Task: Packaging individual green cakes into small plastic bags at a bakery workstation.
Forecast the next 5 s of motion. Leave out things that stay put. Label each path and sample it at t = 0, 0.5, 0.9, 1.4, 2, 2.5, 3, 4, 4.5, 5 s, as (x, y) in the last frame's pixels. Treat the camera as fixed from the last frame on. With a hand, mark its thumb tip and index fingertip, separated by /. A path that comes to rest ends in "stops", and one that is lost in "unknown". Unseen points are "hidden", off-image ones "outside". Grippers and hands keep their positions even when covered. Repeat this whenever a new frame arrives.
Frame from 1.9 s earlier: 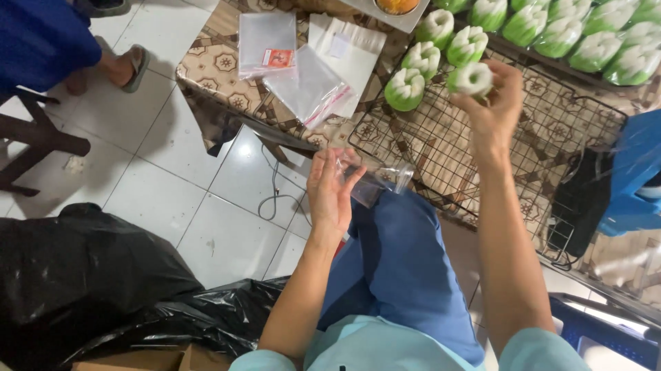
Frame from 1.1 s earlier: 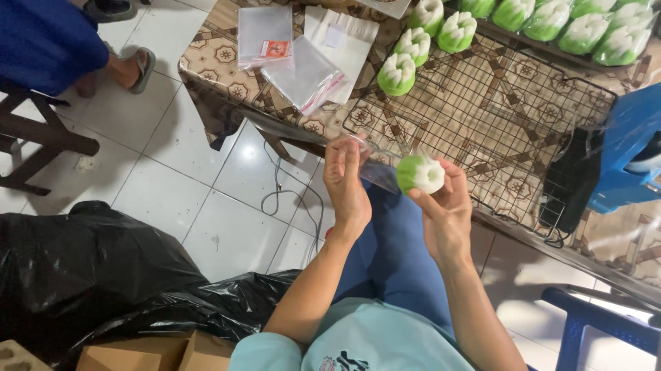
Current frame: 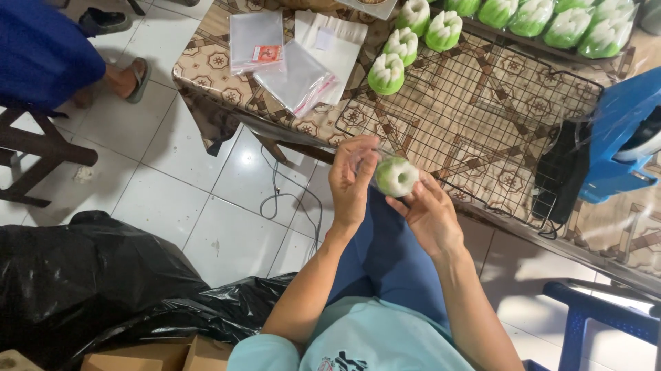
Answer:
green and white ring cake: (396, 176) (392, 174) (398, 170) (396, 167) (418, 163) (421, 161) (422, 162) (428, 154) stops
small clear plastic bag: (380, 167) (380, 167) (382, 157) (388, 160) (404, 156) (407, 152) (411, 149) (423, 143) (414, 141) (419, 145)
left hand: (375, 151)/(375, 146) (377, 152)/(373, 139) (380, 151)/(353, 122) (413, 170)/(376, 124) (446, 183)/(448, 172) (442, 169)/(445, 173) (452, 179)/(456, 174) (454, 182)/(458, 173) (445, 177)/(455, 170) (445, 177)/(445, 168)
right hand: (417, 187)/(410, 173) (409, 192)/(403, 168) (416, 189)/(410, 165) (413, 186)/(405, 164) (419, 184)/(408, 168) (422, 193)/(415, 168) (430, 183)/(418, 168) (432, 177)/(429, 163) (431, 176)/(422, 162) (434, 175)/(424, 159)

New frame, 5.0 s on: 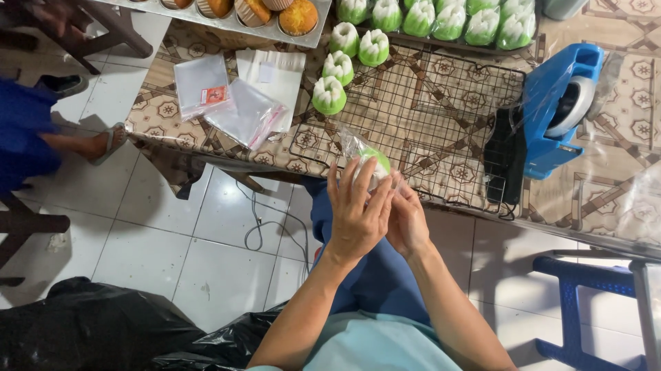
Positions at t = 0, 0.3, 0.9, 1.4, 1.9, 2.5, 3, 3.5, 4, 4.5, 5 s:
green and white ring cake: (372, 168) (370, 168) (368, 169) (369, 168) (365, 168) (340, 184) (339, 186) (349, 181) (352, 172) (348, 177) (350, 218)
small clear plastic bag: (365, 159) (362, 158) (359, 159) (360, 160) (356, 160) (331, 180) (332, 181) (345, 176) (347, 160) (344, 167) (349, 218)
left hand: (392, 185)/(390, 176) (386, 186)/(388, 177) (380, 186)/(385, 176) (380, 187)/(386, 177) (376, 190)/(381, 178) (354, 202)/(350, 197) (353, 210)/(357, 202) (363, 207)/(371, 196) (349, 199)/(344, 191) (345, 206)/(346, 216) (289, 218)/(292, 206)
right hand: (385, 183)/(374, 170) (383, 189)/(374, 176) (381, 198)/(372, 169) (383, 201)/(375, 167) (380, 196)/(371, 167) (362, 201)/(350, 180) (364, 209)/(351, 186) (374, 192)/(366, 191) (374, 181)/(361, 168) (366, 188)/(353, 169) (371, 215)/(350, 201)

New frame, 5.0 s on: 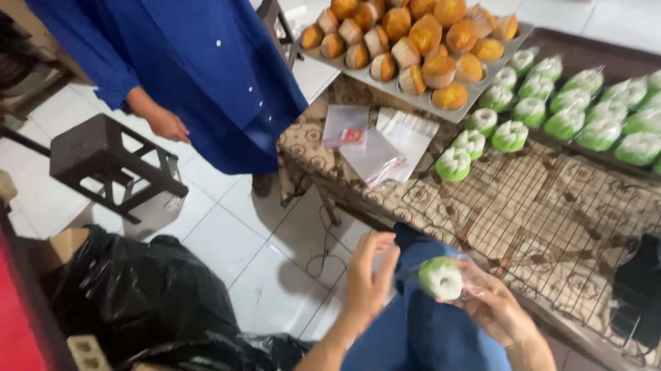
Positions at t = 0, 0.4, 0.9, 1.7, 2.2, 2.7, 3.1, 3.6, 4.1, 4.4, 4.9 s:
green and white ring cake: (441, 278) (422, 342) (431, 363) (460, 358) (454, 348) (454, 338) (448, 338) (442, 323) (445, 325) (445, 324) (450, 322)
small clear plastic bag: (440, 278) (421, 344) (432, 358) (462, 362) (455, 351) (458, 329) (452, 329) (447, 314) (449, 315) stops
left hand: (396, 254)/(399, 245) (426, 304)/(429, 316) (442, 316)/(450, 328) (457, 297)/(484, 317) (476, 287)/(495, 299) (449, 301)/(448, 314) (451, 298)/(456, 314) (444, 282)/(459, 286) stops
right hand: (466, 284)/(445, 263) (443, 332)/(420, 318) (447, 352)/(424, 337) (489, 334)/(455, 332) (471, 346)/(450, 328) (471, 315)/(454, 315) (468, 325)/(453, 322) (471, 302)/(467, 289) (473, 289)/(471, 291) (481, 288)/(478, 289) (478, 288)/(476, 294)

